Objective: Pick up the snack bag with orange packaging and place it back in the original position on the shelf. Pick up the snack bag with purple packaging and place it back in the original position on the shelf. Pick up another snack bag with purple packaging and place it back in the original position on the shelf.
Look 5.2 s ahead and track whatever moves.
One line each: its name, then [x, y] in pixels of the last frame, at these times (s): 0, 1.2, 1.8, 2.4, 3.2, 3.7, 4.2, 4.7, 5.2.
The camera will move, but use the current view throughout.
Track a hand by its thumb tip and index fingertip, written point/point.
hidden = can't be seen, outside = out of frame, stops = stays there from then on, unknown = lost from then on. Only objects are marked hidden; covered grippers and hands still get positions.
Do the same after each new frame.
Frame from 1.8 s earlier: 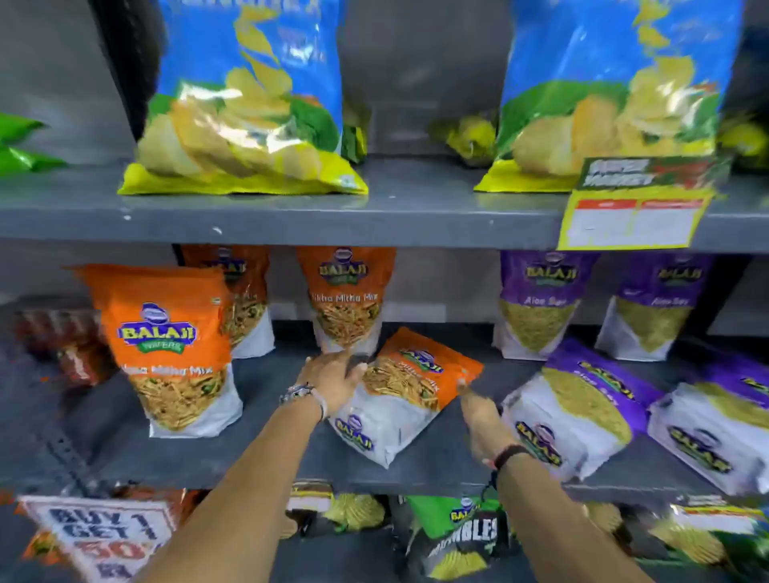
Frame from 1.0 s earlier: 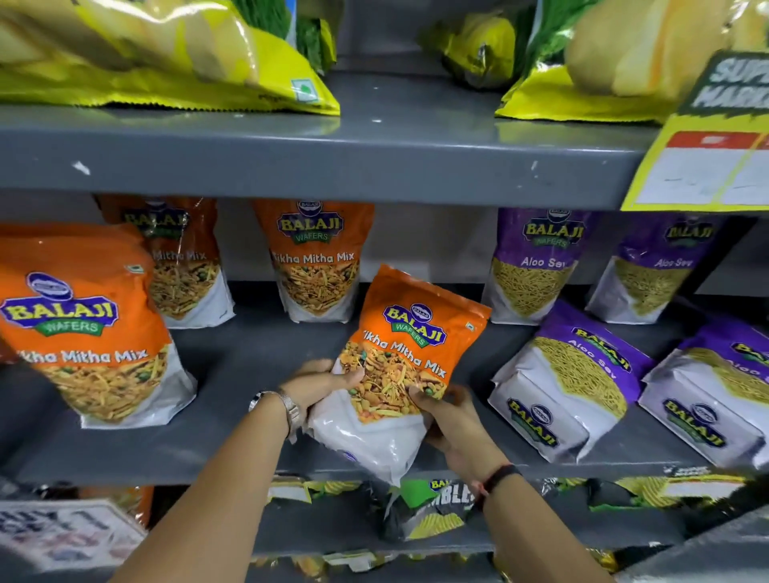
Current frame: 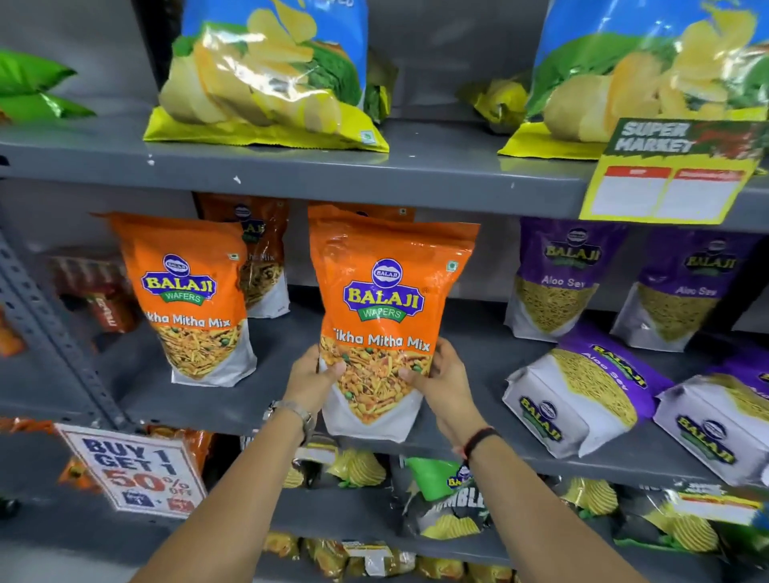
orange Balaji Tikha Mitha Mix snack bag: [382, 327] [338, 310] stops
purple Balaji Aloo Sev snack bag: [585, 392] [585, 392] [585, 399] [612, 398] [603, 342] [567, 327] [577, 322] stops
purple Balaji Aloo Sev snack bag: [725, 415] [725, 415] [725, 415] [725, 415] [725, 415] [725, 415] [725, 415] [735, 414] outside
left hand: [342, 363]/[344, 348] [541, 344]/[509, 342] [557, 387]/[544, 398] [549, 450]/[546, 428] [549, 395]/[539, 363] [529, 376]/[519, 342] [671, 382]/[632, 375] [721, 387]/[727, 405] [749, 445]/[757, 432]
right hand: [399, 373]/[415, 342] [615, 375]/[630, 375] [591, 416]/[589, 422] [627, 441]/[633, 415] [614, 383]/[630, 351] [588, 366]/[601, 331] outside outside/[763, 416] outside

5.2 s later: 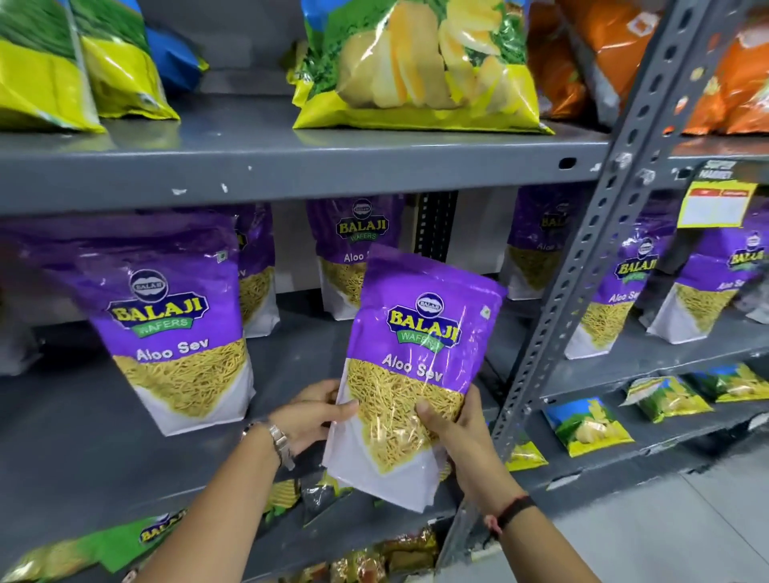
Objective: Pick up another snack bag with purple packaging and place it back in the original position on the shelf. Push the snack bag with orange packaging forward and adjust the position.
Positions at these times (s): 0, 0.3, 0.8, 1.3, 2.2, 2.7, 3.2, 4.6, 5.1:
purple Balaji Aloo Sev snack bag: [168, 331] [168, 331] [168, 331] [168, 331] [168, 331] [168, 331] [177, 333] [237, 339] [226, 334]
purple Balaji Aloo Sev snack bag: [406, 375] [398, 391] [390, 324] [380, 312] [399, 314] stops
left hand: [358, 412]/[367, 395] [353, 484]/[353, 421] [353, 383]/[342, 347] [361, 397]/[342, 358] [376, 402]/[349, 381] [273, 417]/[241, 403] [193, 427]/[169, 389] [225, 435]/[197, 410] [177, 433]/[136, 407]
right hand: [418, 408]/[437, 379] [417, 437]/[433, 383] [405, 368]/[420, 322] [394, 392]/[407, 328] [415, 399]/[423, 364] [368, 403]/[367, 398] [221, 428]/[243, 380] [252, 430]/[279, 385] [257, 422]/[293, 377]

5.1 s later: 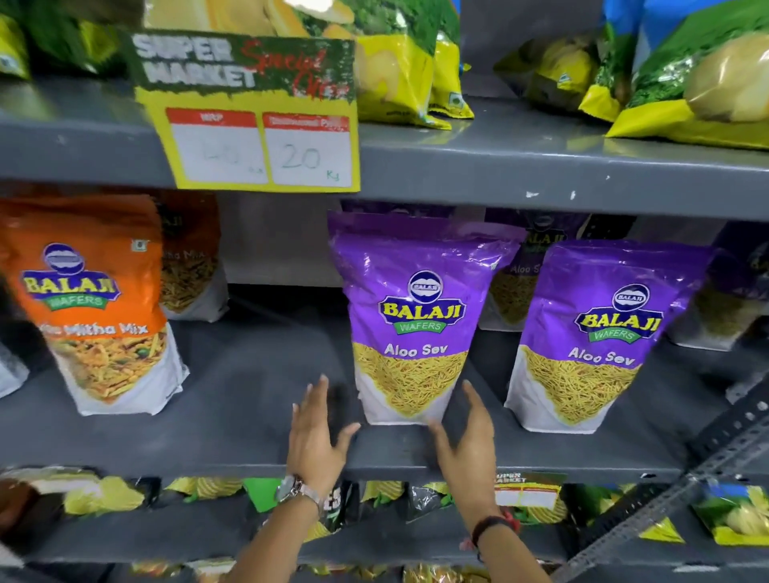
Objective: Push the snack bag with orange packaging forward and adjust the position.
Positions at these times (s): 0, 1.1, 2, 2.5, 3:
orange Balaji Tikha Mitha Mix snack bag: [91, 313] [153, 315] stops
left hand: [358, 409]/[321, 374] [114, 415]/[104, 379] [102, 416]/[95, 372] [96, 414]/[92, 376] [95, 415]/[91, 368]
right hand: [428, 417]/[464, 380] [130, 410]/[183, 367] [135, 414]/[178, 375] [130, 416]/[174, 378] [126, 420]/[175, 378]

